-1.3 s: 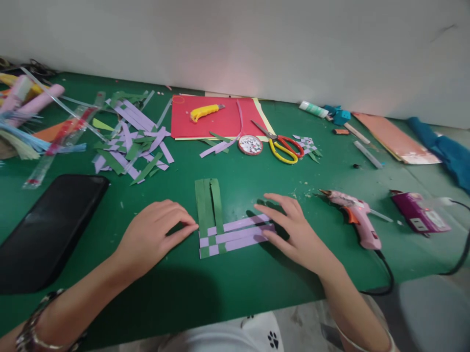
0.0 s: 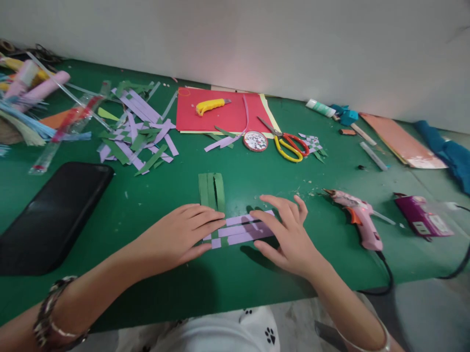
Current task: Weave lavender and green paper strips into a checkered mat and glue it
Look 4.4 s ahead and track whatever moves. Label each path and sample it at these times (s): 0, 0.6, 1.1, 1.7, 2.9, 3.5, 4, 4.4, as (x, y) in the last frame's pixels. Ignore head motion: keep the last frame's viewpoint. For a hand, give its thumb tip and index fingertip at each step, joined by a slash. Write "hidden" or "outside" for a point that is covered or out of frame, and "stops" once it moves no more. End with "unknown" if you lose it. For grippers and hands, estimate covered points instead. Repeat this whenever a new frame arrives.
right hand: (253, 239)/(250, 217) (251, 240)/(247, 225) (259, 217)/(258, 226) (252, 198)/(253, 202) (251, 209)/(246, 212) (235, 223)/(235, 224) (237, 216)/(239, 223) (241, 212)/(238, 222)

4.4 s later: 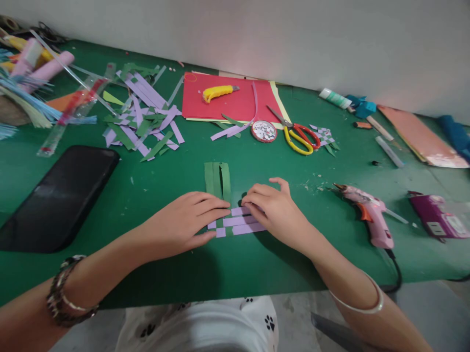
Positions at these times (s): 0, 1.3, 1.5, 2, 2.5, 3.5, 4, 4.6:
right hand: (247, 203)/(244, 213) (247, 202)/(245, 214) (255, 197)/(252, 207) (243, 207)/(246, 212) (247, 202)/(250, 212) (258, 195)/(259, 201) (270, 197)/(268, 202) (269, 210)/(256, 215)

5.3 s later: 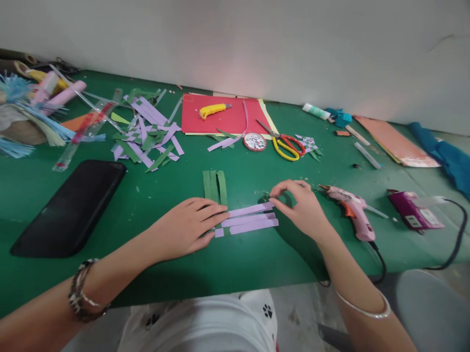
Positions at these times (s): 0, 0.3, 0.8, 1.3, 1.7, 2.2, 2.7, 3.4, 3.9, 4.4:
left hand: (216, 230)/(229, 218) (216, 229)/(229, 219) (215, 230)/(229, 218) (215, 231)/(229, 218) (213, 230)/(228, 217) (221, 222)/(230, 205) (253, 201)/(249, 208) (239, 192)/(241, 201) (246, 202)/(240, 207) (247, 205)/(240, 208)
right hand: (272, 198)/(273, 199) (276, 191)/(279, 197) (277, 190)/(273, 191) (277, 189)/(278, 203) (272, 195)/(262, 193) (260, 200)/(253, 193) (260, 182)/(258, 177) (277, 166)/(282, 179) (275, 168)/(274, 188) (243, 200)/(245, 198)

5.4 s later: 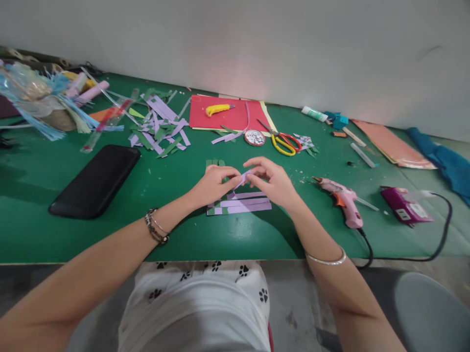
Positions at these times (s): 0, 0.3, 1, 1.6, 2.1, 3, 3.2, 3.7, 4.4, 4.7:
left hand: (244, 178)/(240, 188) (242, 178)/(239, 185) (246, 174)/(239, 176) (241, 175)/(239, 181) (237, 176)/(235, 182) (243, 174)/(239, 178) (240, 174)/(238, 179) (236, 176)/(235, 181) (242, 176)/(239, 177) (240, 176)/(240, 177)
right hand: (246, 177)/(244, 169) (245, 174)/(246, 175) (245, 175)/(242, 179) (243, 178)/(238, 183) stops

